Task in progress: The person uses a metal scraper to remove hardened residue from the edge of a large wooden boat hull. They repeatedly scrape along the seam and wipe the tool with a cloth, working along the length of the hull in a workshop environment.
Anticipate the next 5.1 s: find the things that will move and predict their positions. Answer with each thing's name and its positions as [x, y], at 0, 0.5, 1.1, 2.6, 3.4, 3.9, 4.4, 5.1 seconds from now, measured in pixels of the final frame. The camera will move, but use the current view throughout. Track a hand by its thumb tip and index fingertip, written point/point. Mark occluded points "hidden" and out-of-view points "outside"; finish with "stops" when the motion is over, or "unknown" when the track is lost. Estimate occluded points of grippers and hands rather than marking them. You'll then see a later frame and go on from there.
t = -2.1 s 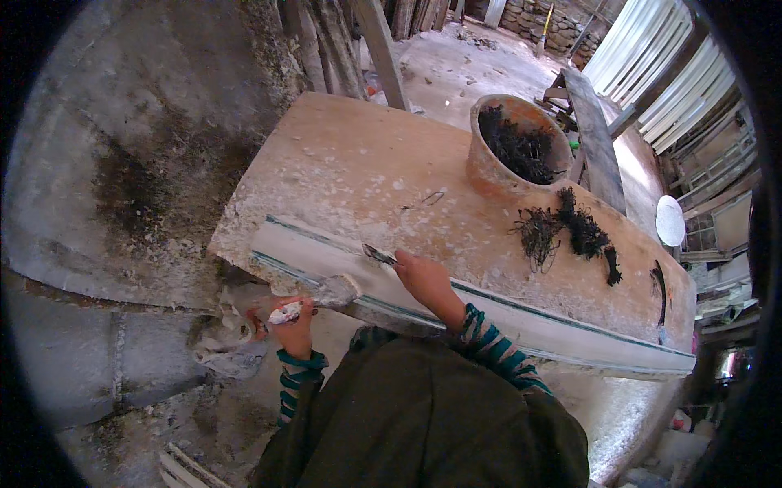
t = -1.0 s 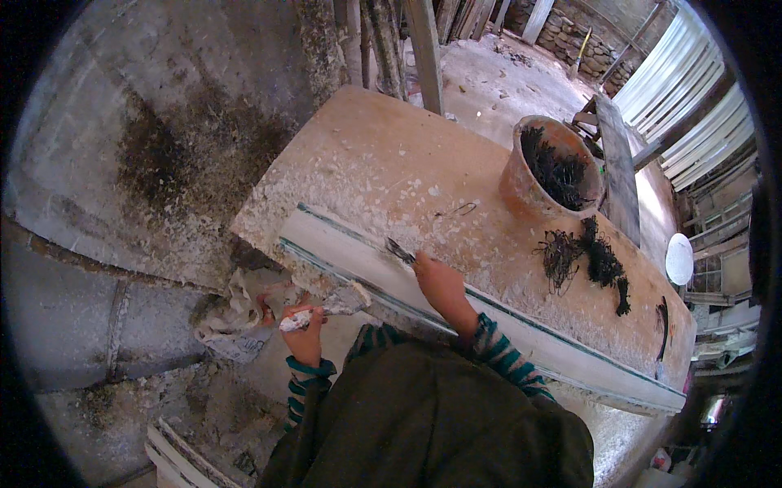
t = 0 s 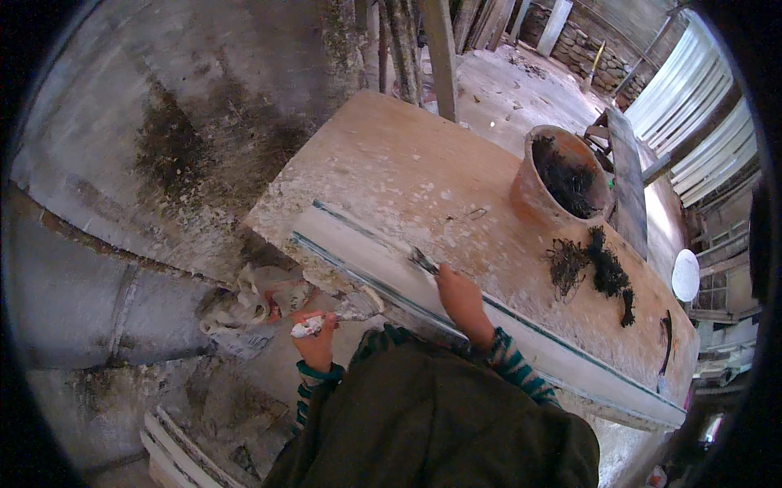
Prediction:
metal scraper: [426, 265] [451, 245] [576, 330] [600, 350] [612, 371] [612, 354] [598, 339] [453, 282]
plaster-crusted paintbrush: [341, 316] [407, 301] [481, 309] [500, 305] [451, 289] [552, 334] [427, 284] [318, 211]
left hand: [329, 315]/[316, 315] [402, 299]/[392, 295] [481, 296]/[474, 296] [511, 294]/[506, 294] [447, 271]/[435, 275] [552, 324]/[545, 324] [421, 274]/[411, 278] [316, 203]/[307, 208]
right hand: [437, 279]/[442, 274] [460, 260]/[468, 257] [577, 343]/[574, 348] [599, 362]/[597, 365] [611, 381]/[607, 385] [611, 364]/[608, 368] [598, 350]/[595, 354] [462, 295]/[465, 289]

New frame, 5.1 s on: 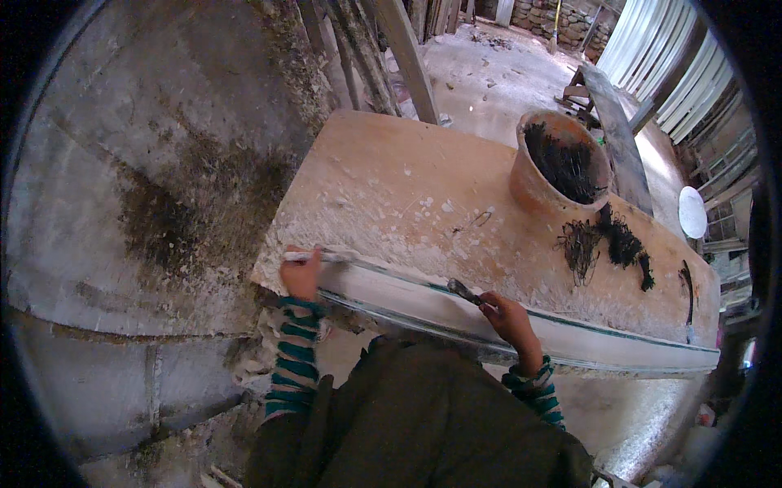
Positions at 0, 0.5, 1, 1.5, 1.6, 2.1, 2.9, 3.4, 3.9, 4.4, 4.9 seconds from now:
metal scraper: [470, 296] [449, 288] [450, 294] [453, 291] [430, 282] [445, 289] [394, 267] [342, 253] [437, 283] [500, 301] [523, 298]
plaster-crusted paintbrush: [320, 256] [290, 281] [287, 279] [291, 280] [291, 279] [290, 281] [292, 281] [293, 282] [293, 281] [446, 294] [250, 268]
left hand: [317, 249]/[308, 256] [279, 279]/[275, 287] [273, 274]/[271, 282] [279, 277]/[273, 276] [279, 277]/[273, 276] [278, 277]/[274, 283] [280, 277]/[275, 285] [283, 279]/[278, 288] [284, 279]/[278, 286] [445, 292]/[435, 289] [247, 264]/[241, 270]
right hand: [482, 307]/[484, 300] [459, 298]/[462, 293] [466, 306]/[469, 301] [464, 300]/[468, 295] [443, 292]/[445, 287] [462, 299]/[466, 295] [412, 278]/[414, 275] [357, 260]/[360, 256] [451, 285]/[457, 287] [502, 313]/[506, 316] [530, 312]/[532, 302]

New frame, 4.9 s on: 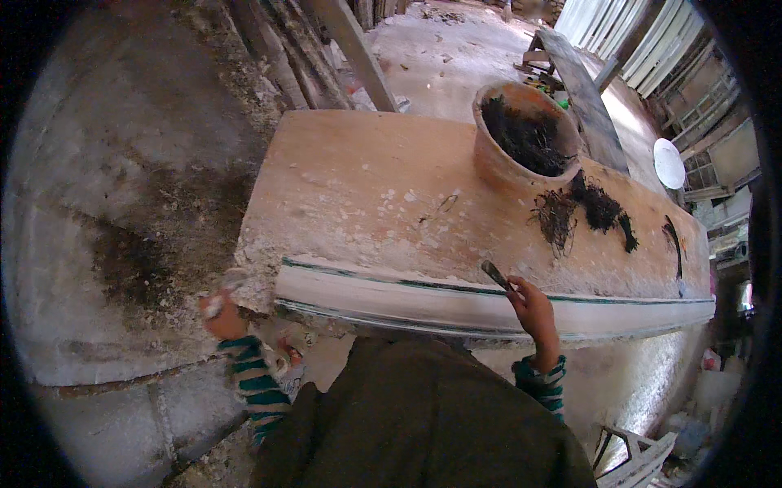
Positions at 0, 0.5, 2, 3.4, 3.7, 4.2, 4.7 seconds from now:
metal scraper: [501, 279] [518, 292] [347, 253] [316, 252] [322, 246] [321, 236] [328, 254]
plaster-crusted paintbrush: [224, 294] [341, 300] [273, 273] [280, 286] [280, 285] [273, 280] [273, 278]
left hand: [220, 291]/[215, 298] [334, 299]/[325, 301] [261, 279]/[261, 279] [274, 295]/[267, 296] [271, 294]/[267, 292] [258, 290]/[257, 289] [256, 288]/[257, 285]
right hand: [510, 293]/[511, 282] [534, 306]/[530, 291] [361, 253]/[368, 254] [327, 244]/[335, 245] [333, 243]/[340, 246] [336, 233]/[345, 236] [345, 246]/[355, 249]

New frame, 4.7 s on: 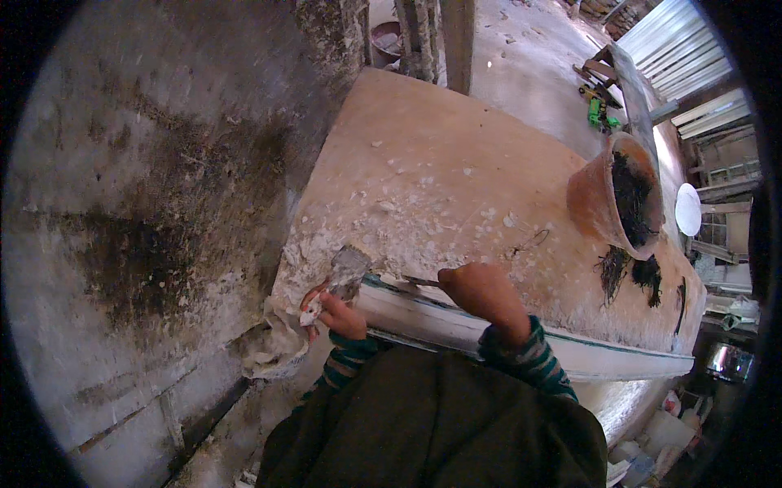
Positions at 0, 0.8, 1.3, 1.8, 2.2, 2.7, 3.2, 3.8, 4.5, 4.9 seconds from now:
metal scraper: [428, 282] [441, 272] [460, 278] [519, 318] [542, 339] [521, 348] [413, 303] [370, 274] [376, 272] [378, 262]
plaster-crusted paintbrush: [336, 283] [338, 285] [339, 278] [368, 292] [483, 351] [461, 349] [458, 354] [449, 339] [492, 346] [551, 401]
left hand: [315, 296]/[311, 287] [319, 294]/[315, 289] [318, 287]/[316, 281] [342, 267]/[336, 255] [469, 328]/[478, 321] [420, 349]/[436, 342] [395, 323]/[399, 298] [342, 291]/[363, 263] [362, 272]/[374, 261] [364, 259]/[371, 253]
right hand: [454, 280]/[460, 282] [460, 282]/[467, 283] [471, 289]/[474, 280] [518, 347]/[532, 325] [536, 363]/[553, 346] [509, 356]/[527, 344] [389, 340]/[380, 324] [413, 345]/[417, 332] [457, 357]/[467, 346] [531, 399]/[542, 397]

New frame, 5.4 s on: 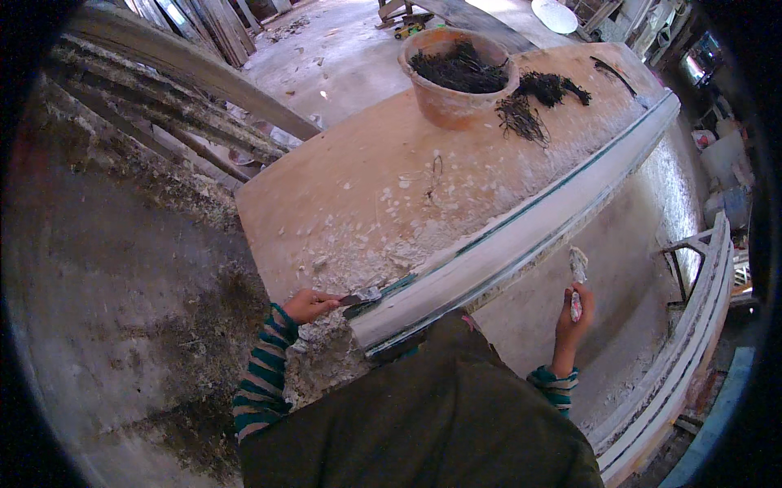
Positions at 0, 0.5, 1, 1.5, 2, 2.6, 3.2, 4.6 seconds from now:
metal scraper: [349, 299] [355, 296] [364, 285] [376, 293] [391, 268] [448, 247] [458, 286] [492, 220]
plaster-crusted paintbrush: [577, 279] [553, 280] [543, 284] [530, 236] [531, 227] [513, 220] stops
left hand: [340, 303]/[343, 299] [351, 299]/[352, 296] [359, 294]/[359, 286] [373, 299]/[373, 287] [382, 285]/[382, 273] [384, 245]/[402, 243] [410, 227]/[439, 246] [374, 284]/[376, 269]
right hand: [569, 291]/[575, 285] [546, 293]/[552, 286] [535, 298]/[541, 288] [519, 258]/[524, 241] [498, 276]/[506, 234] [446, 264]/[444, 243] [469, 319]/[467, 293] [503, 243]/[498, 219]

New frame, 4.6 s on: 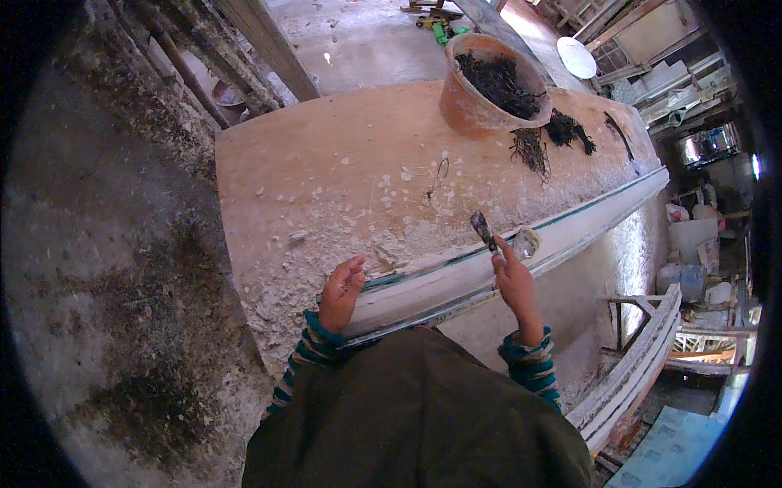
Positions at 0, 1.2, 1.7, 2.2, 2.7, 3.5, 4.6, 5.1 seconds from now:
metal scraper: [487, 239] [444, 255] [453, 250] [457, 254] [457, 248] [430, 261] [406, 265] [437, 247]
left hand: [358, 274]/[360, 258] [357, 286]/[345, 268] [359, 286]/[350, 270] stops
right hand: [493, 263]/[493, 240] [470, 265]/[458, 258] [476, 256]/[473, 253] [474, 258]/[476, 258] [471, 253]/[473, 253] [452, 253]/[455, 254] [430, 256]/[433, 255] [456, 247]/[461, 248]

